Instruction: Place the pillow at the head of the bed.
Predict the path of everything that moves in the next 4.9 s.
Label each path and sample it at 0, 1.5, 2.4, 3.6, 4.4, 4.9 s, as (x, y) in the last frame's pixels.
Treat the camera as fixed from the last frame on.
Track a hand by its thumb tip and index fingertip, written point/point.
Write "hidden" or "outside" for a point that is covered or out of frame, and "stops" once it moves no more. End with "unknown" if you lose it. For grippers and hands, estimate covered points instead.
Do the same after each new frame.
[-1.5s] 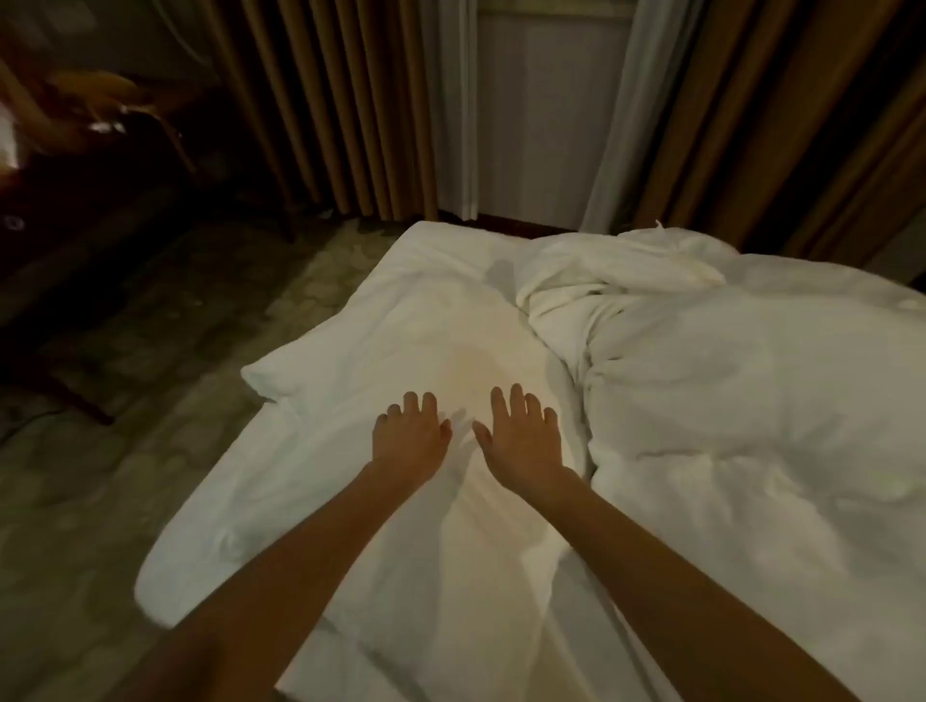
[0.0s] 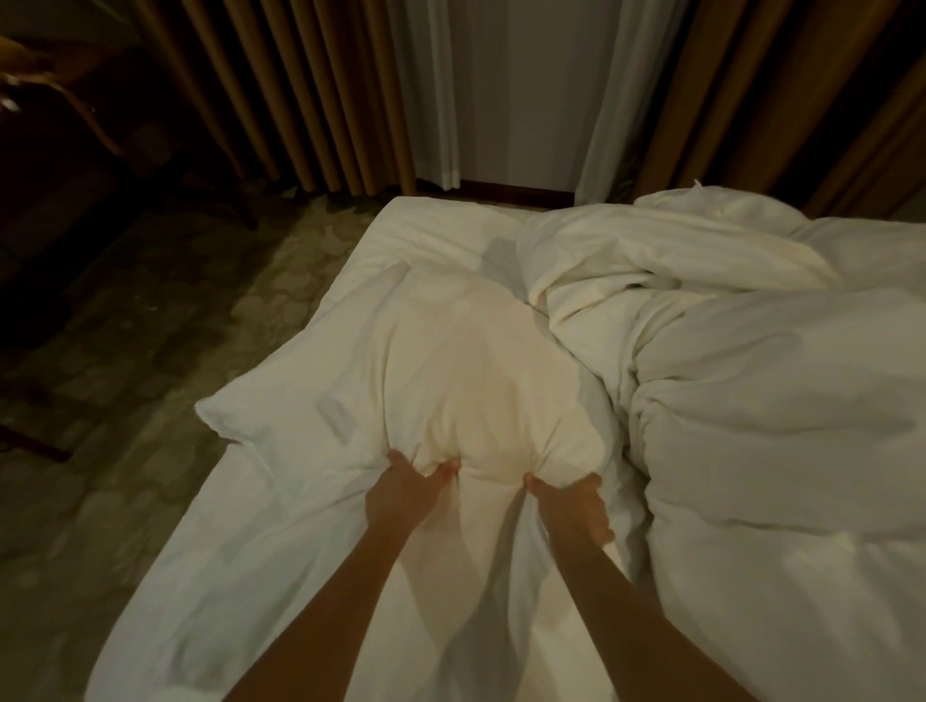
white pillow: (470, 514) (506, 661) outside hidden hidden hidden
left hand: (452, 458)/(386, 451) (426, 589)/(415, 591) outside unknown
right hand: (533, 472)/(598, 482) (650, 564)/(662, 552) outside unknown

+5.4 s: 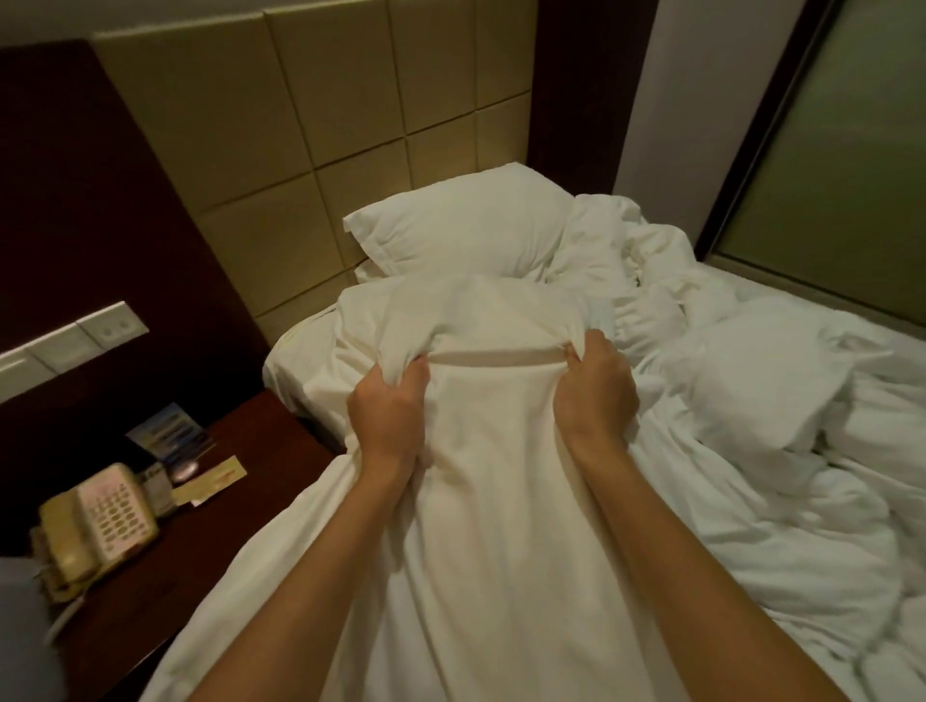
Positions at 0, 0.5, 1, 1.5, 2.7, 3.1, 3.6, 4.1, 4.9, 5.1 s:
white pillow: (485, 485) (497, 421) (492, 384) (501, 400) (507, 362) (507, 362) (507, 362) hidden hidden hidden
left hand: (419, 352)/(417, 355) (455, 264)/(451, 275) (447, 237)/(444, 244) (458, 331)/(441, 329) (446, 281)/(439, 295) (299, 324)/(292, 342) outside unknown
right hand: (583, 351)/(584, 349) (587, 276)/(589, 280) (549, 254)/(553, 250) (535, 341)/(537, 337) (473, 304)/(472, 301) (314, 327)/(321, 334) outside unknown

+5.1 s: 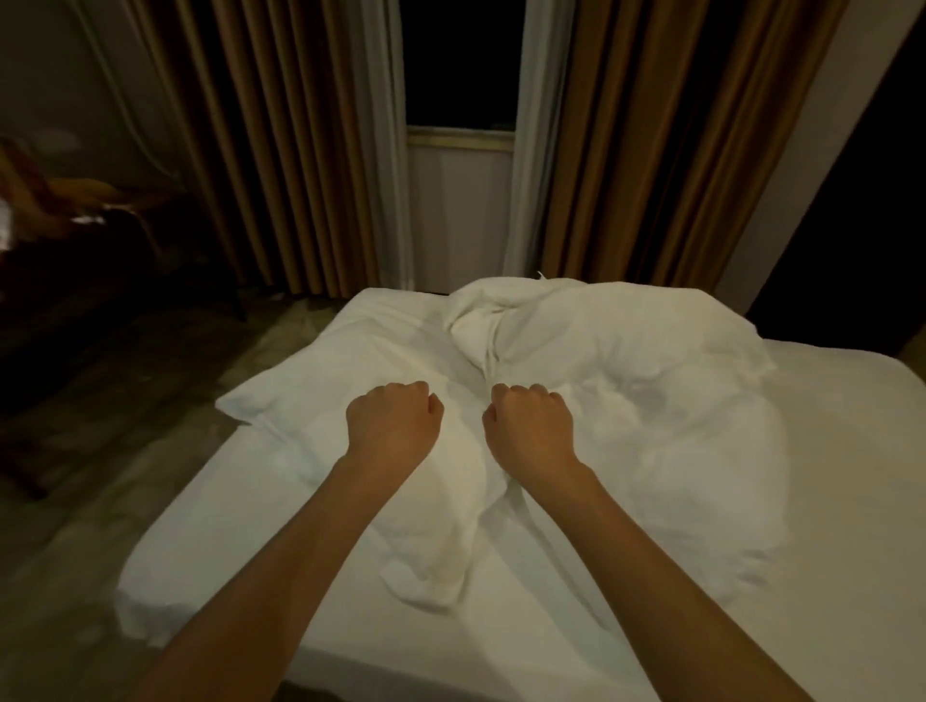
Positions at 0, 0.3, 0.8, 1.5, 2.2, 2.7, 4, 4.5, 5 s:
white pillow: (362, 434) (362, 434) (362, 434) (362, 434) (362, 434) (363, 413) (349, 396) (362, 441) (441, 574)
left hand: (429, 383)/(415, 407) (387, 357)/(376, 376) (356, 330)/(349, 342) (383, 394)/(370, 387) (354, 394)/(311, 402) (342, 410)/(291, 432) (281, 312)/(275, 328) (298, 309)/(295, 325) (375, 373)/(364, 382)
right hand: (499, 396)/(503, 412) (448, 357)/(452, 364) (403, 331)/(406, 336) (402, 391)/(426, 370) (401, 412)/(438, 375) (406, 405)/(438, 393) (408, 315)/(413, 327) (441, 338)/(450, 351) (569, 465)/(573, 479)

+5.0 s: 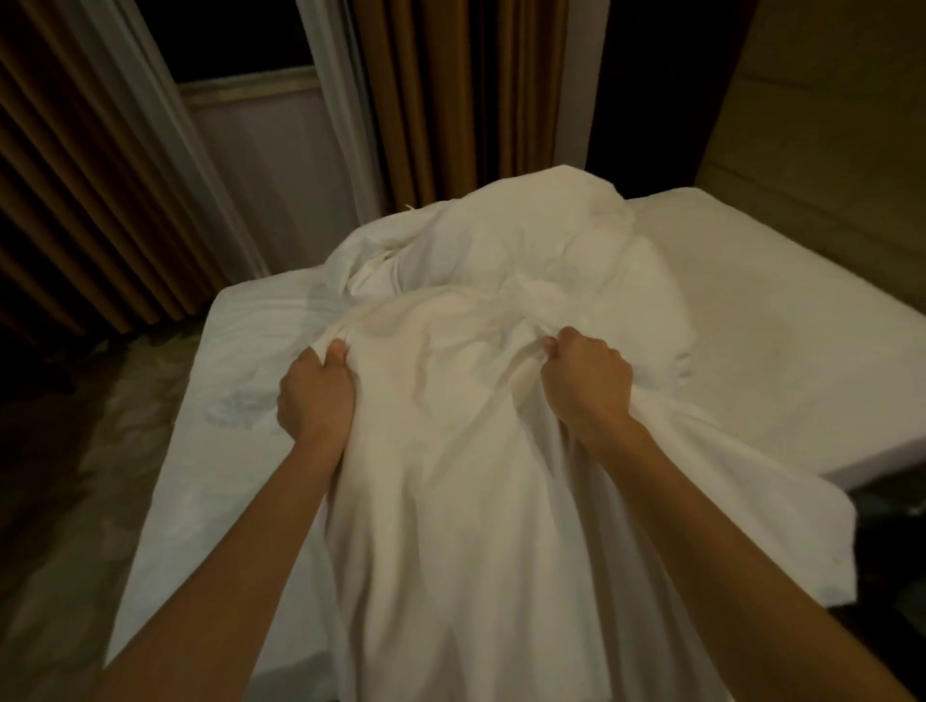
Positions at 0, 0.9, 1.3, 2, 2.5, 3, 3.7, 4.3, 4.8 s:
white pillow: (485, 485) outside outside hidden hidden hidden hidden hidden hidden
left hand: (330, 336)/(316, 356) (905, 293)/(832, 291) outside outside unknown
right hand: (559, 333)/(562, 347) outside outside unknown

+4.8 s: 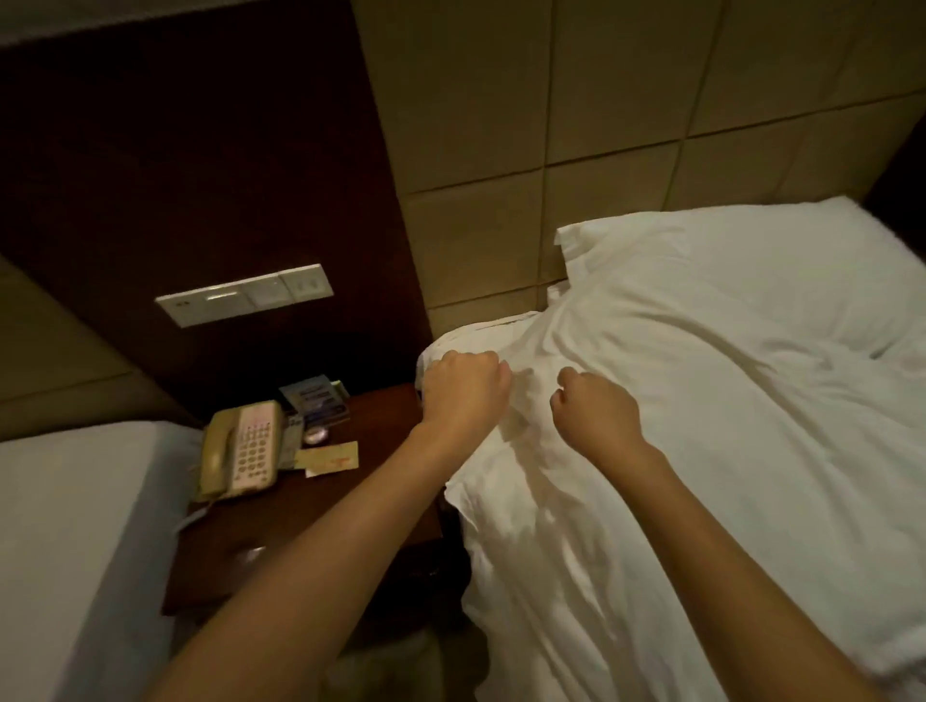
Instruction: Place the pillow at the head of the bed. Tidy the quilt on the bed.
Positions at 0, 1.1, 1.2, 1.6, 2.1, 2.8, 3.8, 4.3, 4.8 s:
left hand: (496, 355)/(486, 383) outside unknown
right hand: (565, 382)/(569, 390) outside outside unknown

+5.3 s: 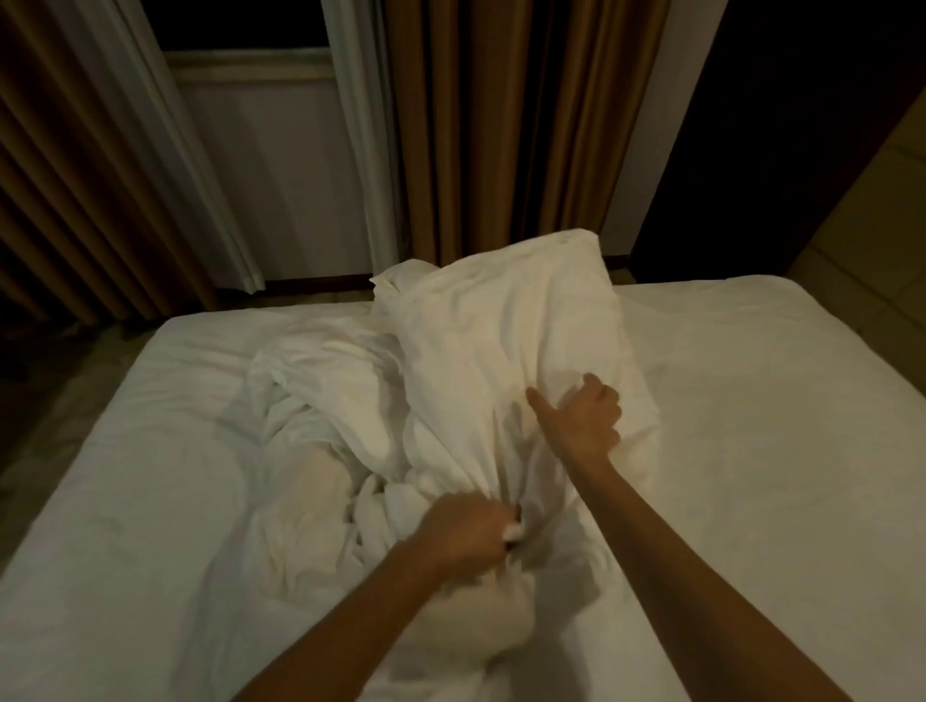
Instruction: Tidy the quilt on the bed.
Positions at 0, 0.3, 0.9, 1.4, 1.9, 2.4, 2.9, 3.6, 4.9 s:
white quilt: (463, 441) (455, 451) (455, 459) (459, 460) (451, 470) (454, 464) (449, 467) (437, 460) (434, 461)
left hand: (509, 534)/(505, 530) (513, 595)/(497, 597) (509, 412)/(491, 313) (446, 443)/(419, 446) (394, 498)/(411, 508) (448, 386)/(456, 353) (452, 452)/(447, 452) (441, 481)/(434, 482) (478, 525)/(497, 470)
right hand: (532, 389)/(588, 379) (577, 408)/(636, 387) (454, 544)/(468, 518) (465, 456)/(462, 461) (500, 437)/(511, 408) (406, 484)/(422, 478) (444, 447)/(436, 443) (441, 430)/(442, 432) (546, 426)/(547, 427)

